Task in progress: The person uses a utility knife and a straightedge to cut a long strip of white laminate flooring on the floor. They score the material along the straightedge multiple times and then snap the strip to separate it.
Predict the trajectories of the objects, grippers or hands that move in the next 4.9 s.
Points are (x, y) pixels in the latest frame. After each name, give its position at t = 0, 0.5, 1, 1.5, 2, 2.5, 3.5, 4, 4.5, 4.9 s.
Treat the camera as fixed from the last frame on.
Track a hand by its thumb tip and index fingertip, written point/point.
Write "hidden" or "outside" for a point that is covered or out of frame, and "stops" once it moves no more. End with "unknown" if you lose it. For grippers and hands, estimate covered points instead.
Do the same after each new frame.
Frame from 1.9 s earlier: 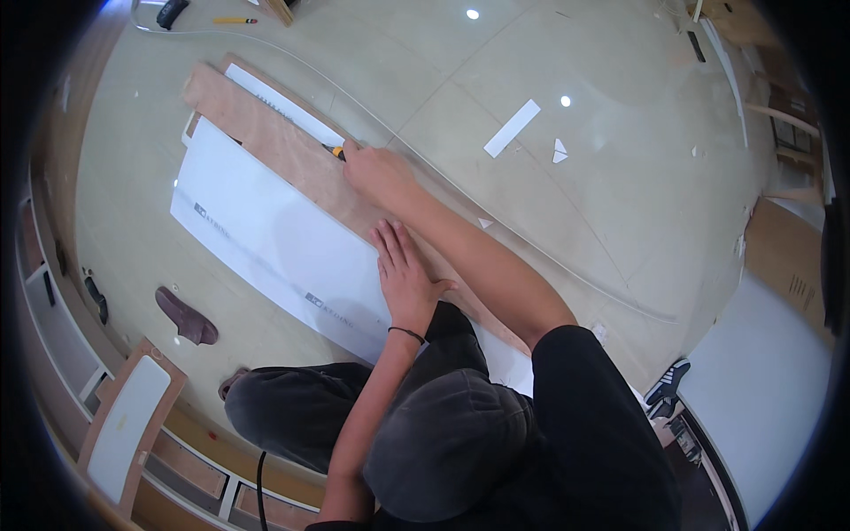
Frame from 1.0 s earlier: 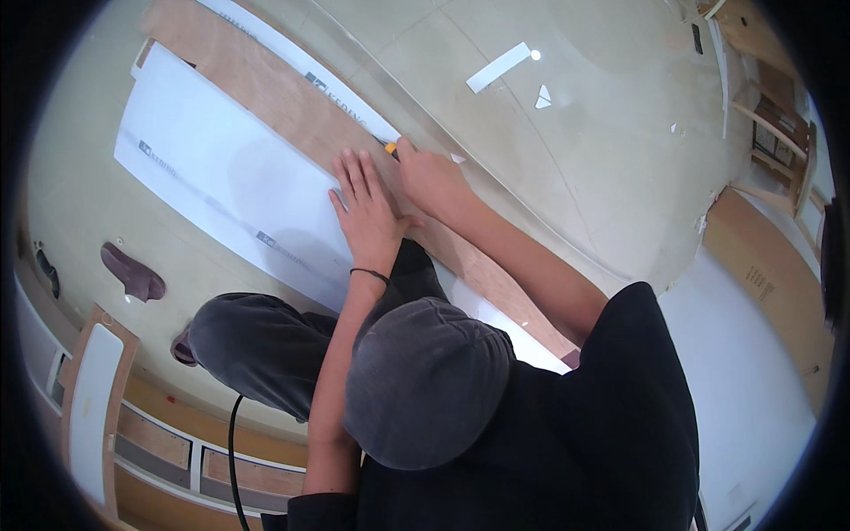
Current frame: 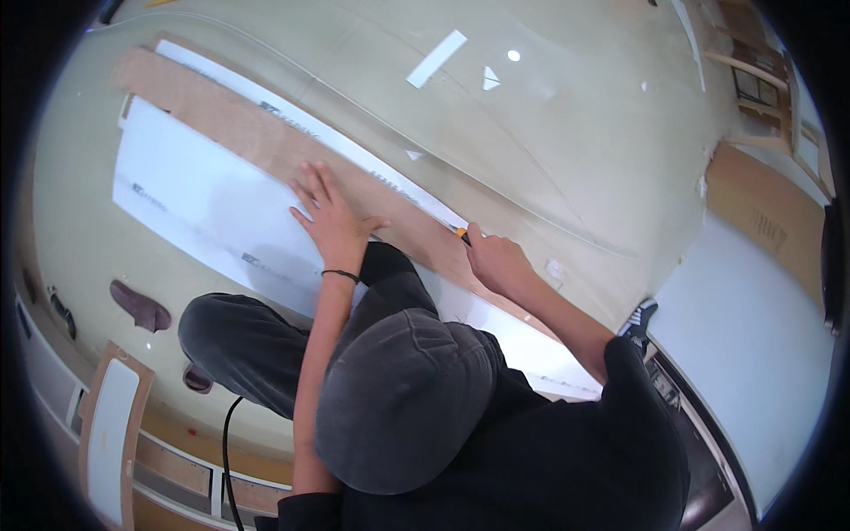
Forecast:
yellow and black utility knife: (464, 235) (267, 102) (256, 100) (355, 157) (429, 211) (422, 200) (321, 137) (425, 207) (451, 204) (378, 153)
right hand: (466, 245)/(472, 236) (272, 113)/(285, 107) (268, 110)/(273, 102) (361, 170)/(370, 161) (440, 226)/(447, 216) (425, 215)/(435, 203) (333, 151)/(341, 141) (427, 215)/(435, 206) (447, 221)/(457, 209) (383, 171)/(389, 159)

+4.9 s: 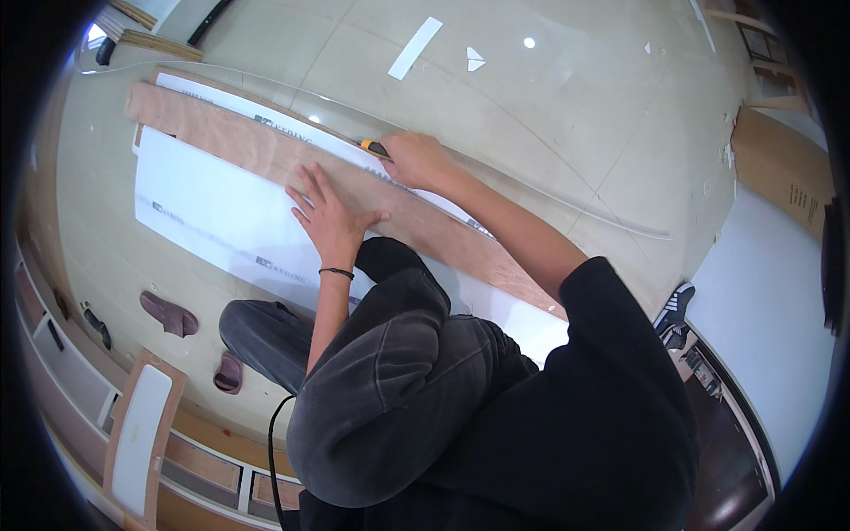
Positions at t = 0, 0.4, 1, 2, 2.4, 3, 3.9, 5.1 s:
yellow and black utility knife: (376, 149) (369, 149) (387, 158) (380, 181) (442, 211) (375, 170) (365, 163) (444, 211)
right hand: (382, 166)/(388, 154) (372, 166)/(382, 153) (383, 167)/(395, 156) (395, 193)/(395, 182) (447, 220)/(453, 210) (381, 188)/(388, 167) (364, 173)/(375, 166) (453, 222)/(456, 213)

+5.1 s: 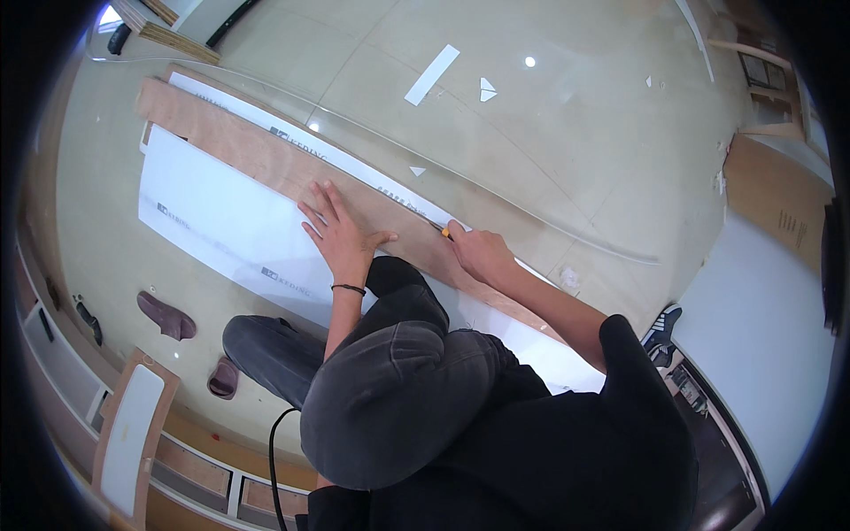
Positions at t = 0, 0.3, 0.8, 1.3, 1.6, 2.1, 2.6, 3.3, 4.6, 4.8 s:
yellow and black utility knife: (448, 234) (455, 203) (444, 215) (455, 165) (346, 179) (315, 148) (344, 183) (321, 151) (377, 216) (377, 216)
long narrow white laminate strip: (432, 214) (432, 214) (408, 195) (400, 162) (325, 153) (310, 137) (379, 180) (325, 141) (379, 283) (346, 300)
left hand: (396, 235)/(324, 182) (391, 236)/(324, 183) (338, 162)/(344, 168) (284, 152)/(283, 127) (287, 129)/(289, 125) (294, 127)/(293, 127) (287, 125)/(289, 122) (286, 118)/(287, 117) (91, 247)/(80, 239) (53, 260)/(47, 257)
right hand: (456, 244)/(459, 236) (449, 221)/(461, 208) (454, 228)/(457, 214) (454, 183)/(460, 166) (353, 187)/(360, 172) (324, 157)/(329, 152) (355, 192)/(357, 182) (330, 160)/(333, 153) (416, 293)/(418, 292) (411, 300)/(414, 292)

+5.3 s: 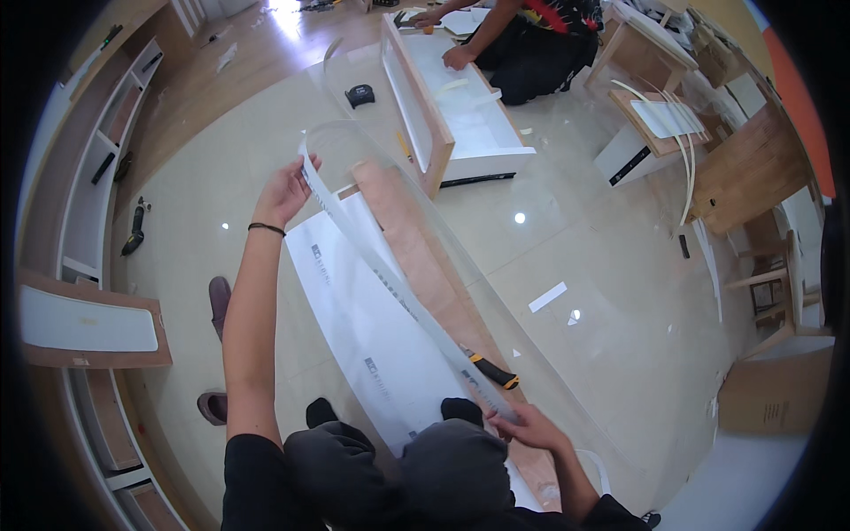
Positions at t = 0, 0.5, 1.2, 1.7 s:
long narrow white laminate strip: (478, 381) (482, 354) (527, 346) (529, 346)
left hand: (297, 155)/(309, 155) (268, 149)/(278, 138) (193, 129)/(204, 125) (176, 150)/(178, 152)
right hand: (496, 416)/(493, 423) (532, 382)/(535, 384) (524, 345)/(533, 345) (521, 338)/(528, 340)

